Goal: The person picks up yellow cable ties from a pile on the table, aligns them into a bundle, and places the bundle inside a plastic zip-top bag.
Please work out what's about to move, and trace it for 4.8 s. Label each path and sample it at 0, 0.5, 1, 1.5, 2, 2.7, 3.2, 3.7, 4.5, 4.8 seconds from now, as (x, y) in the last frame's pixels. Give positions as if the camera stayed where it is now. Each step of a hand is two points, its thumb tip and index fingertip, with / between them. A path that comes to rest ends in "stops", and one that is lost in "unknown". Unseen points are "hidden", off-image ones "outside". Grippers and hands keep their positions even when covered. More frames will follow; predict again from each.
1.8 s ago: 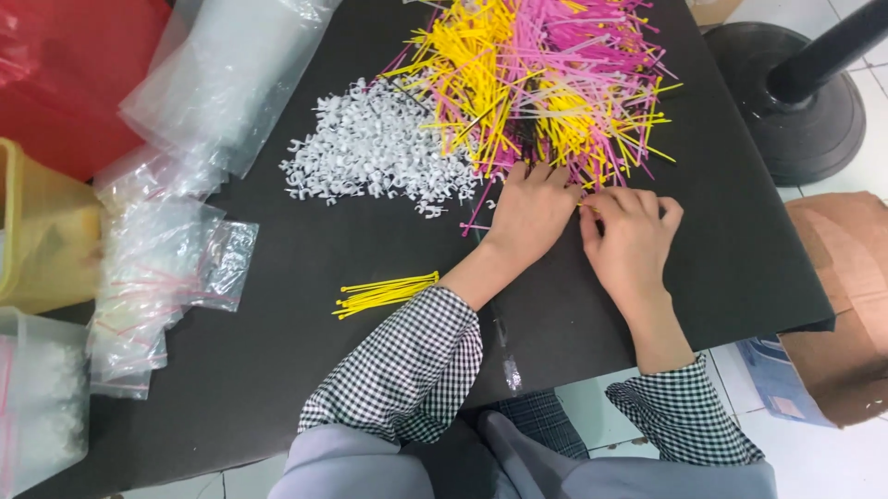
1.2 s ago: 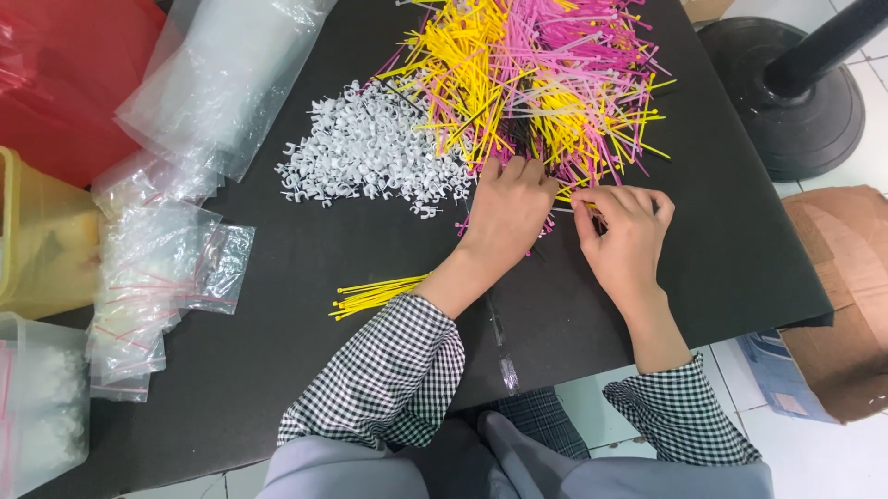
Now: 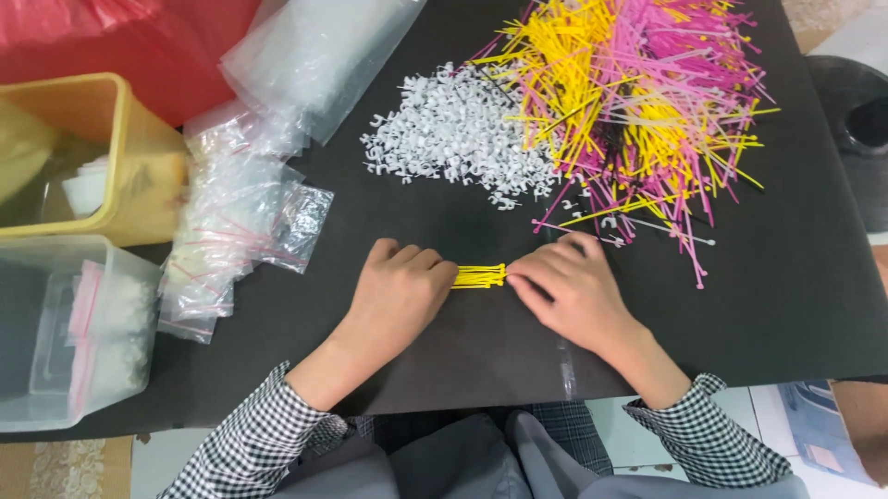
bundle of yellow cable ties: (469, 277) (433, 279) (433, 279) (440, 278) (449, 277) (481, 273) (481, 273) (481, 273) (481, 273) (422, 278)
single yellow cable tie: (610, 211) (568, 223) (555, 234) (540, 246) hidden hidden hidden hidden hidden hidden
left hand: (444, 275)/(446, 278) (524, 254)/(533, 254) (582, 213)/(577, 224) (506, 241)/(511, 241) (414, 289)/(416, 281) (494, 254)/(496, 234) (561, 175)/(565, 164) (558, 176)/(556, 165) (428, 261)/(436, 253) (429, 291)/(432, 269)
right hand: (511, 273)/(509, 269) (581, 238)/(574, 219) (613, 216)/(608, 212) (569, 249)/(561, 243) (482, 285)/(475, 278) (526, 237)/(526, 223) (583, 164)/(579, 146) (579, 164)/(578, 157) (505, 245)/(504, 243) (462, 279)/(458, 274)

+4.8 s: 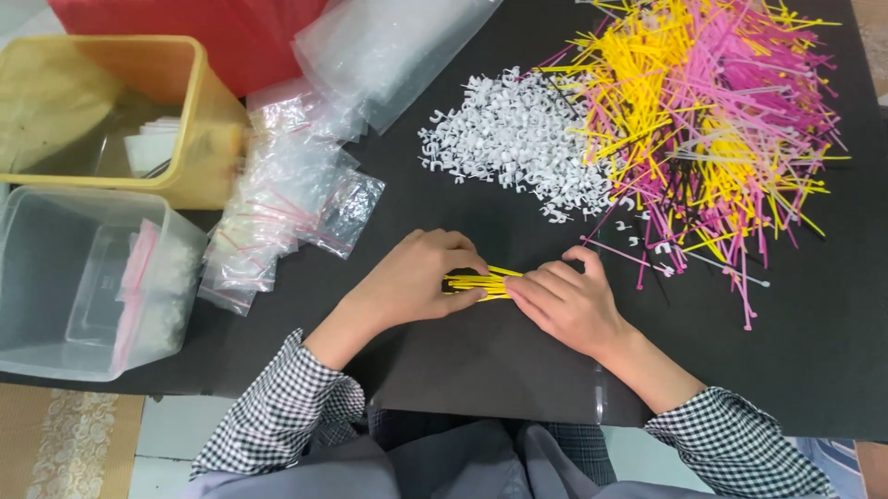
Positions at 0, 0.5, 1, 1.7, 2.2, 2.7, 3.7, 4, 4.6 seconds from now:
bundle of yellow cable ties: (480, 283) (495, 284) (495, 279) (498, 280) (498, 281) (498, 278) stops
left hand: (482, 296)/(486, 274) (475, 311)/(473, 257) (477, 303)/(477, 261) (454, 306)/(464, 251) (458, 304)/(459, 257) (458, 298)/(465, 270) (425, 240)/(422, 210) (379, 148)/(371, 136) (367, 128)/(371, 123)
right hand: (512, 287)/(508, 282) (524, 300)/(522, 259) (525, 291)/(522, 264) (557, 288)/(532, 257) (554, 290)/(529, 257) (531, 287)/(524, 265) (489, 251)/(488, 222) (404, 164)/(402, 141) (391, 133)/(395, 118)

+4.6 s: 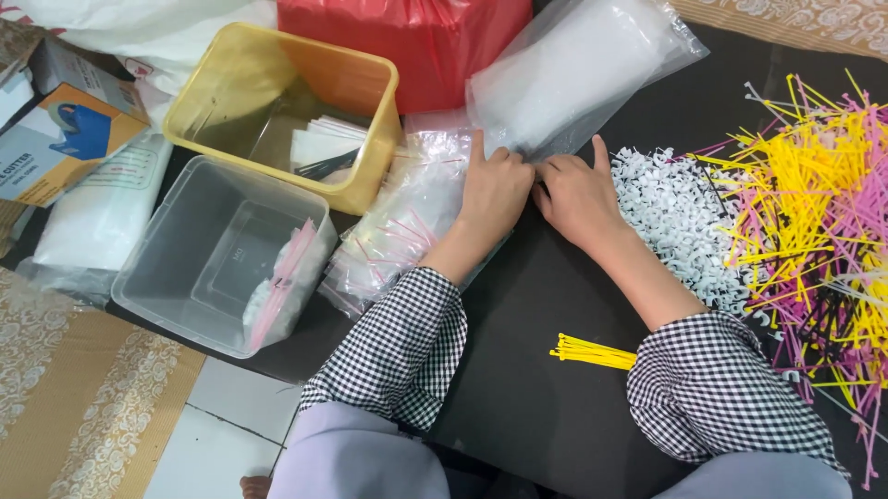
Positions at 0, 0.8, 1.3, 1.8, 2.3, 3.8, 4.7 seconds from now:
clear plastic bag: hidden (627, 265) (644, 295) (621, 250) (677, 249) (668, 291) (617, 276)
left hand: (516, 176)/(522, 174) (658, 323)/(630, 285) (633, 284)/(656, 230) (656, 376)/(637, 359) (637, 325)/(630, 311) (631, 353)/(642, 321) (642, 357)/(643, 322)
right hand: (535, 185)/(541, 171) (693, 318)/(690, 312) (753, 346)/(768, 350) (670, 345)/(685, 330) (674, 341)/(717, 320) (704, 345)/(683, 337) (693, 323)/(684, 312)

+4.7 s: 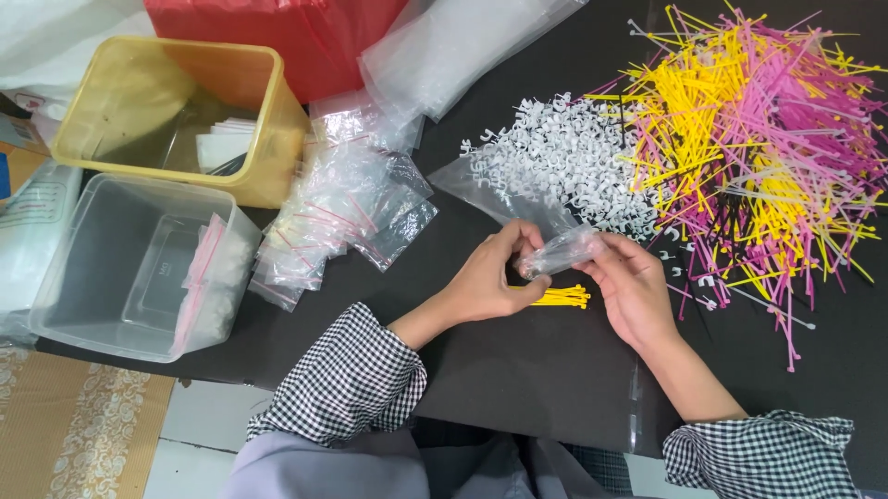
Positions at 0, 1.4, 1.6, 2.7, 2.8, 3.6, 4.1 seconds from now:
clear plastic bag: (516, 215) (531, 211) (554, 222) (552, 217) (532, 230) (529, 234) (536, 218)
left hand: (545, 284)/(541, 251) (547, 282)/(533, 257) (548, 278)/(537, 256) (537, 273)/(531, 253) (541, 278)/(521, 262) (573, 316)/(554, 273) (517, 246)/(524, 235)
right hand: (594, 246)/(586, 238) (595, 256)/(578, 248) (594, 257)/(583, 263) (590, 255)/(598, 240) (571, 262)/(600, 234) (577, 277)/(577, 270) (594, 260)/(592, 256)

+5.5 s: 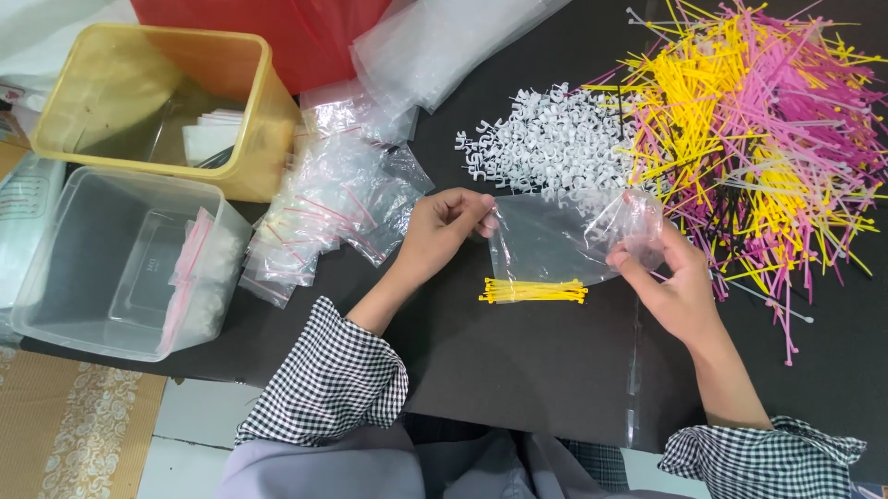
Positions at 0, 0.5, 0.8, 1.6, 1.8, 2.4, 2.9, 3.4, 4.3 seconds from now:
bundle of yellow cable ties: (533, 291) (533, 291) (532, 290) (529, 287) (528, 289) (531, 283) (524, 289) (568, 246) (514, 314)
clear plastic bag: (569, 238) (518, 305) (490, 330) (458, 276) (456, 274) (447, 265) (447, 266) (449, 271) (490, 323)
left hand: (490, 199)/(498, 210) (505, 219)/(540, 241) (533, 279)/(554, 265) (467, 201)/(509, 224) (468, 211)/(503, 229) (454, 204)/(494, 209) (455, 207)/(493, 213) (453, 212)/(497, 220) (506, 281)/(535, 283)
right hand: (615, 252)/(616, 239) (573, 298)/(576, 286) (544, 312)/(539, 291) (567, 293)/(567, 281) (567, 288)/(568, 284) (584, 286)/(575, 277) (566, 294)/(557, 280) (615, 258)/(611, 249) (586, 294)/(576, 257)

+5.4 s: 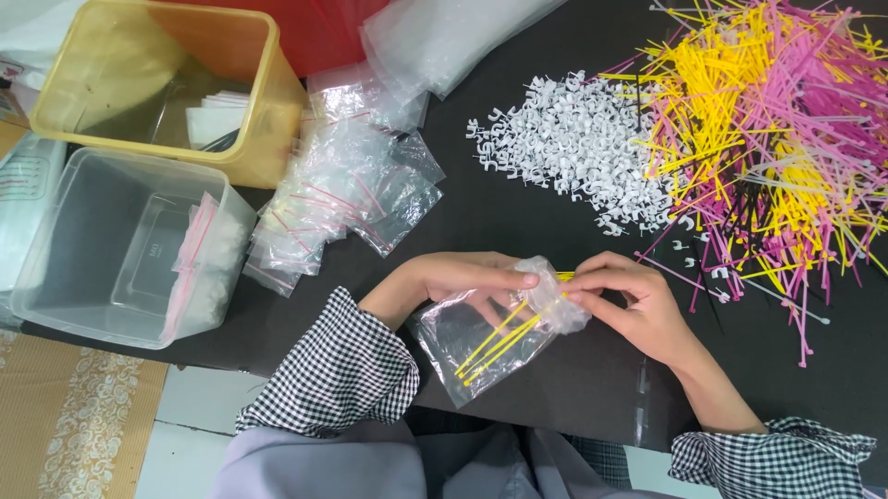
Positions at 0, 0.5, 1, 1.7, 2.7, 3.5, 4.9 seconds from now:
bundle of yellow cable ties: (502, 344) (504, 354) (499, 357) (501, 311) (502, 328) (500, 314) (490, 323)
clear plastic bag: (499, 330) (504, 336) (502, 337) (505, 324) (508, 328) (506, 324) (517, 314)
left hand: (543, 279)/(559, 290) (558, 294)/(564, 312) (558, 295)/(567, 315) (556, 273)/(573, 290) (558, 283)/(572, 296) (555, 267)/(576, 287) (542, 281)/(556, 284)
right hand: (571, 297)/(561, 287) (561, 333)/(540, 316) (544, 338)/(533, 315) (556, 305)/(558, 293) (546, 323)/(539, 292) (552, 306)/(569, 300) (544, 305)/(519, 306)

